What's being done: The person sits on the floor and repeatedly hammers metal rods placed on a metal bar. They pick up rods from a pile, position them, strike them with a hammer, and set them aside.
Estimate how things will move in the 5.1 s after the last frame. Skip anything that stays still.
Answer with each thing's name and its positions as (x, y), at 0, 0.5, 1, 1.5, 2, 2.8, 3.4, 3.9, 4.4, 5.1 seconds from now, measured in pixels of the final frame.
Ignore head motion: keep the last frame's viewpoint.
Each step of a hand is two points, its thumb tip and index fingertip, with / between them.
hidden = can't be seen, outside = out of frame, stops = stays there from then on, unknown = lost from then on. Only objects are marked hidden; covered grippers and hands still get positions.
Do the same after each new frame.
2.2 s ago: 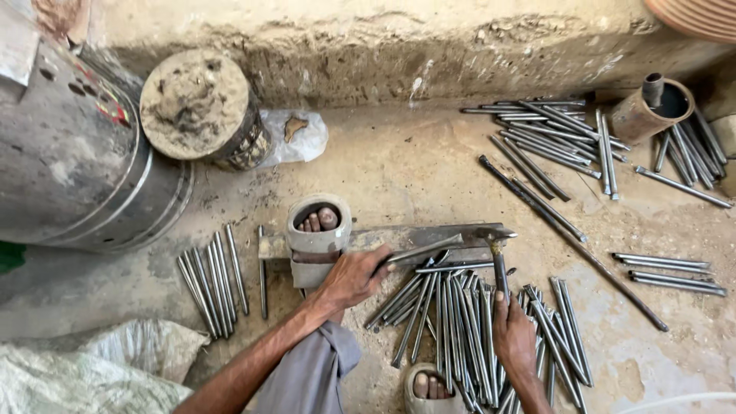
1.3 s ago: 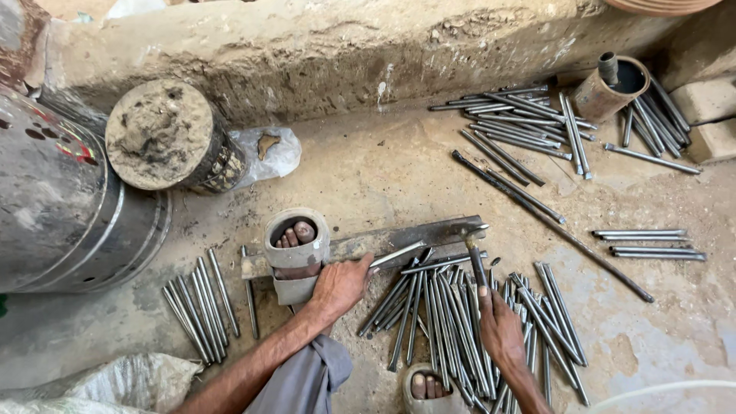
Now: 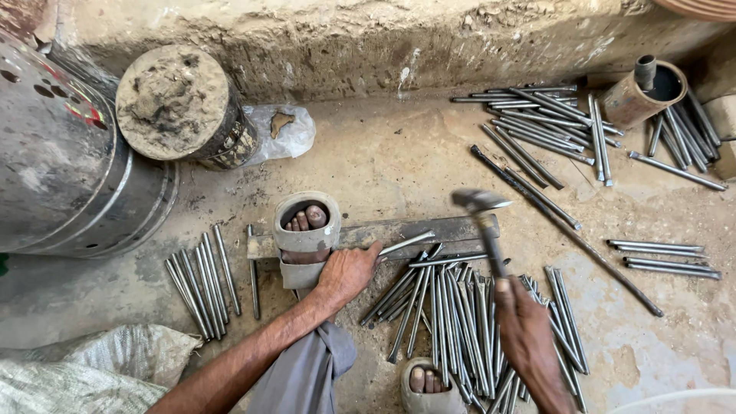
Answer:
hammer: (491, 244) (485, 245) (448, 262) (466, 265) (460, 270) (455, 261) (459, 260) (478, 249) (475, 254) (490, 237)
short steel rod with flattened tip: (397, 246) (395, 246) (386, 245) (407, 240) (402, 246) (394, 244) (390, 245) (397, 259) (389, 263) (411, 276)
left hand: (375, 258)/(371, 252) (372, 255)/(371, 248) (366, 257)/(371, 247) (380, 258)/(374, 251) (381, 259)/(375, 252) (379, 257)/(371, 248) (376, 255)/(372, 250) (378, 265)/(373, 257) (379, 266)/(372, 261) (398, 285)/(387, 287)
right hand: (508, 291)/(500, 298) (500, 277)/(501, 281) (468, 296)/(475, 298) (479, 300)/(480, 306) (468, 303)/(474, 303) (466, 292)/(476, 288) (483, 285)/(485, 282) (484, 277)/(487, 287) (478, 281)/(478, 289) (503, 260)/(496, 278)

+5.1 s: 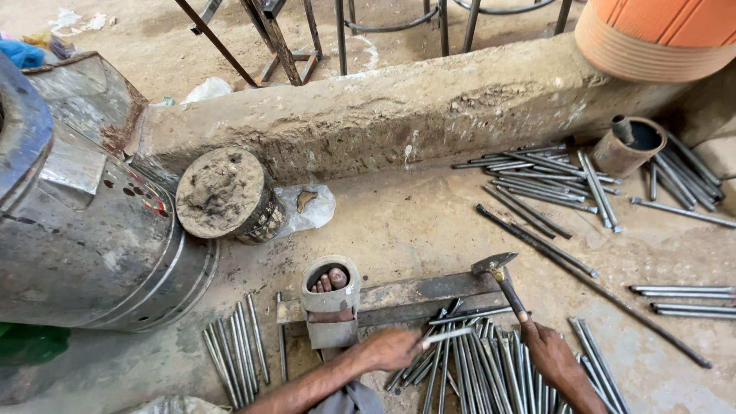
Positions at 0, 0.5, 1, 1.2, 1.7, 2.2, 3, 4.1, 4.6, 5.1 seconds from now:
hammer: (511, 294) (492, 289) (485, 287) (484, 290) (487, 289) (485, 288) (513, 309) (494, 326) (573, 298) (559, 299)
short steel rod: (259, 338) (259, 338) (259, 338) (259, 338) (253, 336) (299, 279) (417, 296) (417, 305) (424, 303) (424, 304)
left hand: (422, 348)/(412, 351) (448, 334)/(438, 326) (255, 315)/(256, 316) (235, 338)/(222, 340) (274, 354)/(260, 366) (302, 315)/(302, 301) (396, 317)/(389, 310) stops
right hand: (528, 317)/(525, 338) (499, 306)/(499, 291) (485, 307)/(485, 294) (483, 310)/(484, 295) (489, 302)/(493, 318) (491, 311)/(487, 301) (525, 341)/(516, 362) (509, 358)/(511, 365) (569, 344)/(552, 353) (563, 350)/(553, 342)

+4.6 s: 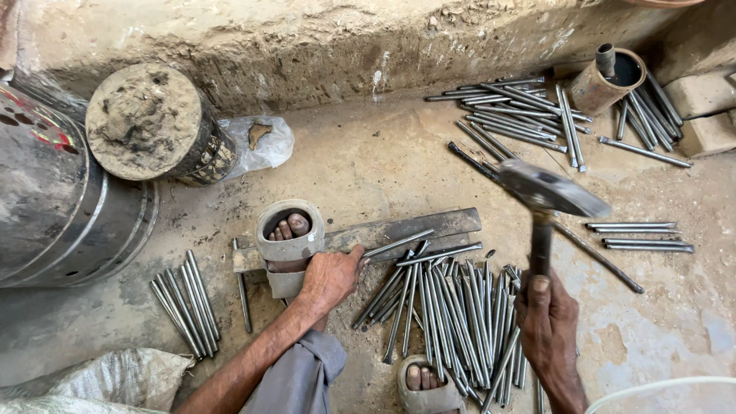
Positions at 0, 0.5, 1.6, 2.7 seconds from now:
hammer: (542, 239) (526, 240) (536, 243) (492, 249)
right hand: (533, 283)/(515, 291) (526, 289)/(515, 281) (524, 285)/(507, 299) (497, 295)/(486, 304)

